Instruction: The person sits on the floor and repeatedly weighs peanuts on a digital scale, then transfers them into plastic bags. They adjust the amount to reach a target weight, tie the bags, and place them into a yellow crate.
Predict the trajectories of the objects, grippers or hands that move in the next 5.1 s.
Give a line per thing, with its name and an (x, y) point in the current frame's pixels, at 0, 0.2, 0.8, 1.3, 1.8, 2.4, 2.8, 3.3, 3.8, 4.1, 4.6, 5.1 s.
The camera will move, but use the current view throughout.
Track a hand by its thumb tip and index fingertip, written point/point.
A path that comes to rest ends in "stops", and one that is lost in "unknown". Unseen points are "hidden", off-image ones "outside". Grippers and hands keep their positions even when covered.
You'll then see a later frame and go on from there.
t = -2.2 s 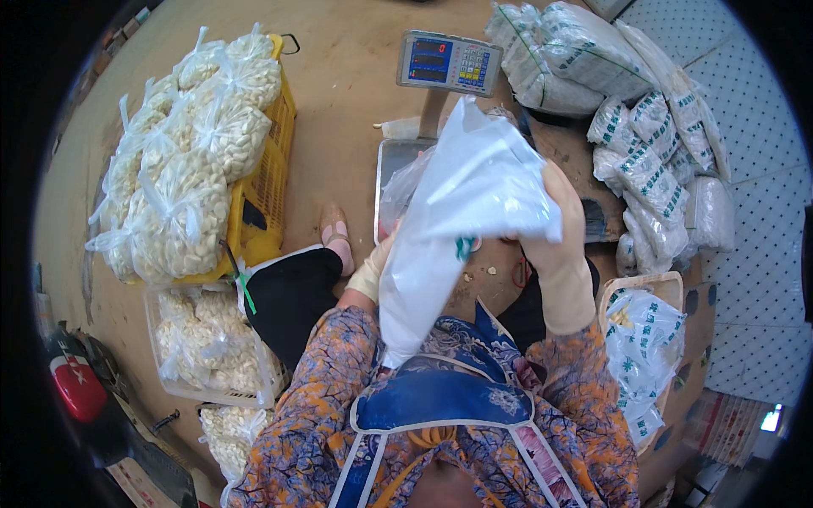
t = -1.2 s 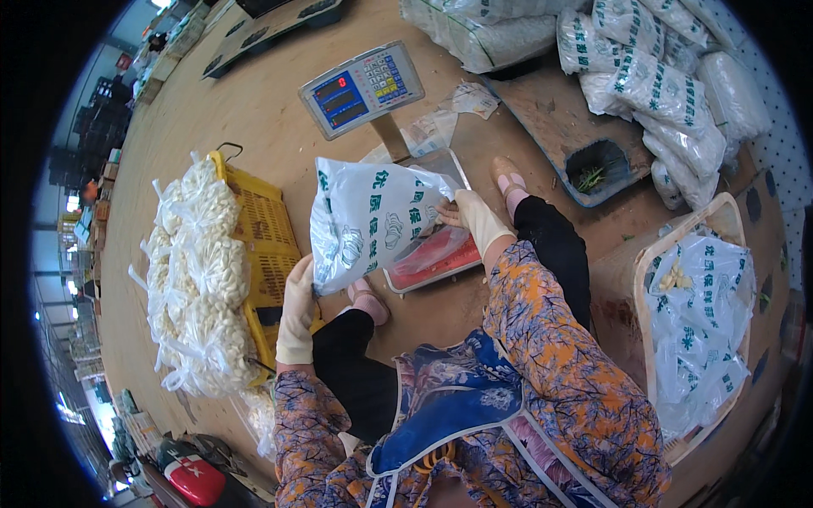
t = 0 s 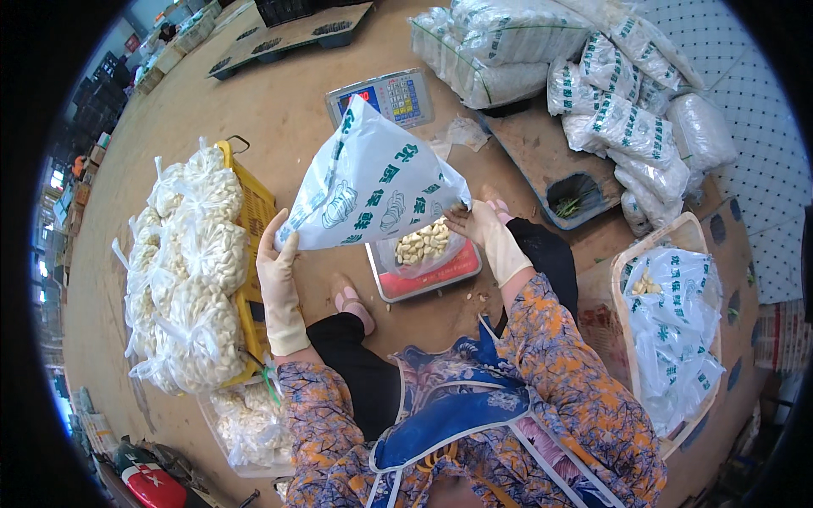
white plastic bag with green print: (371, 180) (386, 177) (704, 290) (685, 308) (665, 319) (685, 305) stops
white plastic bag with green print: (633, 131) (633, 131) (633, 131) (633, 131) (633, 131) (633, 131) (633, 131) (633, 130) (607, 150) (582, 181) (575, 208) (582, 191)
left hand: (297, 232)/(287, 212) (297, 231)/(289, 211) (313, 214)/(314, 202) (316, 235)/(315, 228) (328, 242)/(325, 237) (361, 230)/(355, 207) (363, 232)/(359, 210) (369, 236)/(368, 213) (372, 238)/(369, 214) (371, 238)/(367, 216) (377, 243)/(373, 220) (393, 234)/(389, 217)
right hand: (464, 202)/(456, 204) (488, 185)/(484, 185) (714, 358)/(720, 345) (674, 292)/(696, 281) (635, 322)/(644, 309) (668, 194)/(668, 197) (594, 150)/(587, 163) (592, 135)/(587, 136) (585, 202)/(581, 205) (598, 197)/(598, 201) (627, 198)/(627, 207) (625, 175)/(629, 178)

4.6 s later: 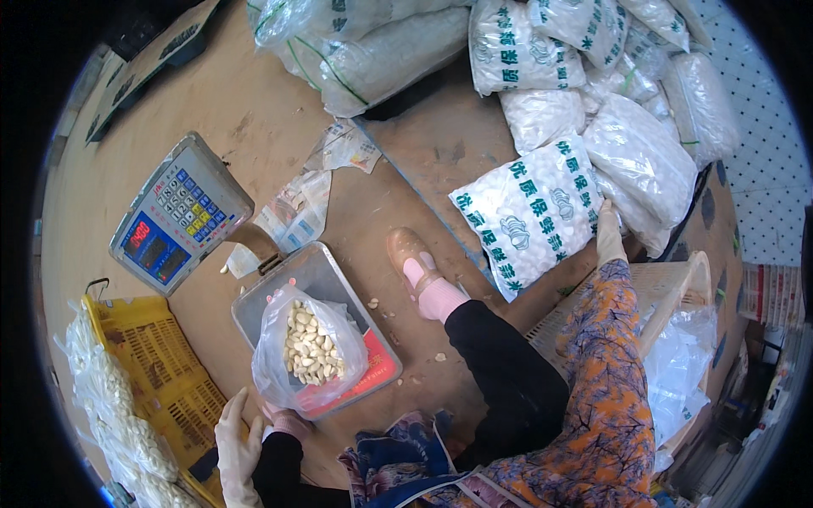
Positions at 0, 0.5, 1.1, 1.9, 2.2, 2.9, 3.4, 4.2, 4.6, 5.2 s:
white plastic bag with green print: (531, 213) (542, 207) (340, 493) outside outside (356, 505) (361, 497) (370, 504) outside (368, 506)
left hand: (259, 420)/(244, 389) (266, 426)/(253, 400) (289, 484)/(237, 438) (343, 484)/(341, 479) (376, 482)/(367, 471) (377, 468)/(377, 463) (387, 466)/(385, 459) (371, 466)/(371, 461) stops
right hand: (606, 198)/(604, 204) (610, 181)/(613, 178) (417, 450)/(430, 434) (412, 457)/(416, 450) (403, 462)/(407, 455) (389, 463)/(389, 458) (386, 453)/(391, 448) (689, 396)/(690, 383) (705, 403)/(715, 385) (388, 476)/(383, 460)

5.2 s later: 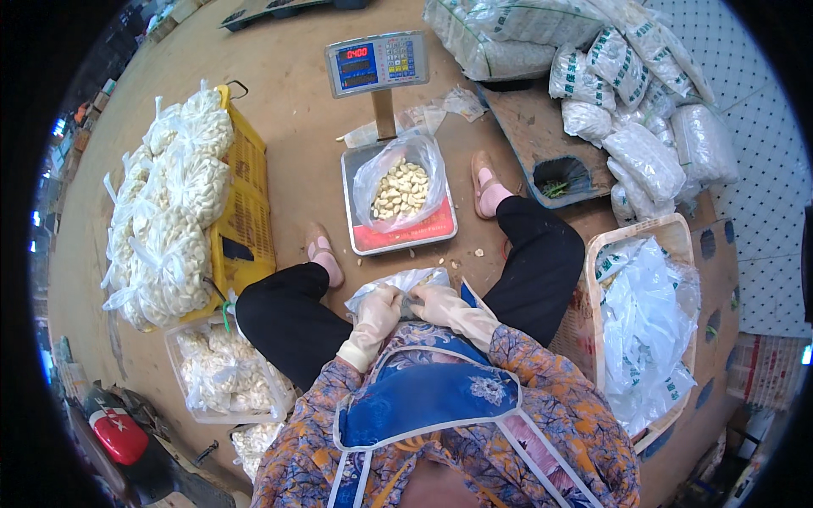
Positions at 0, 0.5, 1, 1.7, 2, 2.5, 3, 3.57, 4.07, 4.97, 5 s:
white plastic bag with green print: (401, 291) (406, 284) (413, 284) (404, 285) (409, 287) (407, 276) (411, 273) (403, 267) stops
left hand: (400, 297)/(399, 295) (410, 298)/(399, 287) (395, 279)/(389, 278) (378, 262)/(371, 265) (389, 243)/(384, 243) (395, 258)/(391, 259) (405, 271)/(402, 271) (408, 269)/(404, 271) (404, 275)/(406, 271) stops
right hand: (411, 310)/(411, 298) (407, 320)/(404, 310) (406, 306)/(413, 308) (420, 320)/(423, 317) (430, 339)/(430, 336) (409, 281)/(405, 278) (442, 191)/(441, 187) (438, 200)/(439, 194) (423, 203)/(411, 197) (431, 165)/(428, 166) (429, 168)/(425, 170)

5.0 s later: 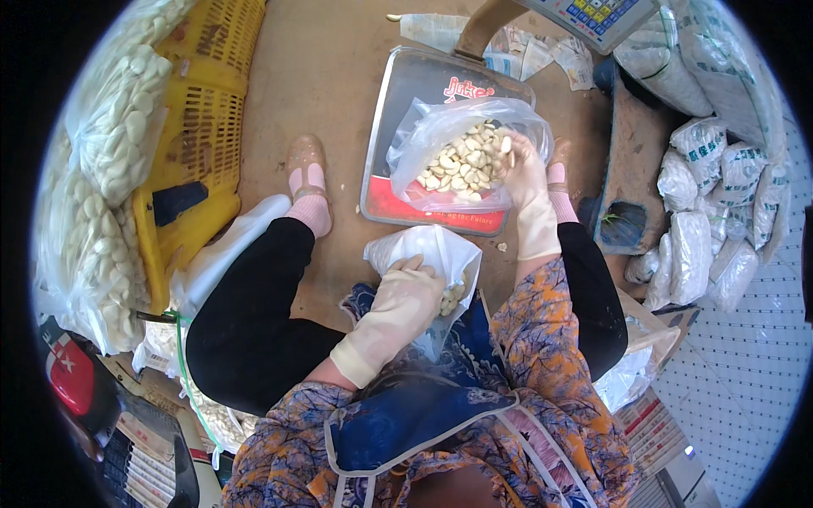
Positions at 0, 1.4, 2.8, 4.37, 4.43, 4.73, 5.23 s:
peeled garlic clove: (506, 145) (524, 170) hidden hidden hidden hidden hidden
left hand: (427, 296)/(433, 291) (432, 296)/(432, 291) (439, 292)/(435, 283) (450, 307)/(454, 278) (448, 307)/(451, 277) (434, 298)/(434, 269) (425, 267)/(416, 249)
right hand: (511, 137)/(503, 134) (540, 167)/(541, 153) (548, 216)/(549, 193) (452, 156)/(456, 148) (452, 157)/(456, 149) (525, 175)/(529, 162) (657, 387)/(667, 381)

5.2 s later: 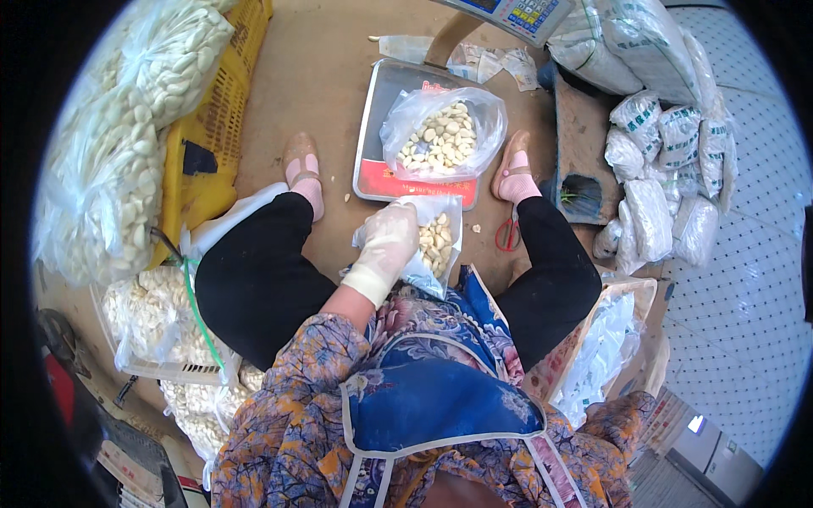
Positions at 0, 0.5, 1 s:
left hand: (411, 229)/(401, 217) (391, 195)/(388, 194) (380, 182)/(395, 192)
right hand: (648, 319)/(656, 313) (413, 295)/(423, 253) (434, 305)/(443, 274)

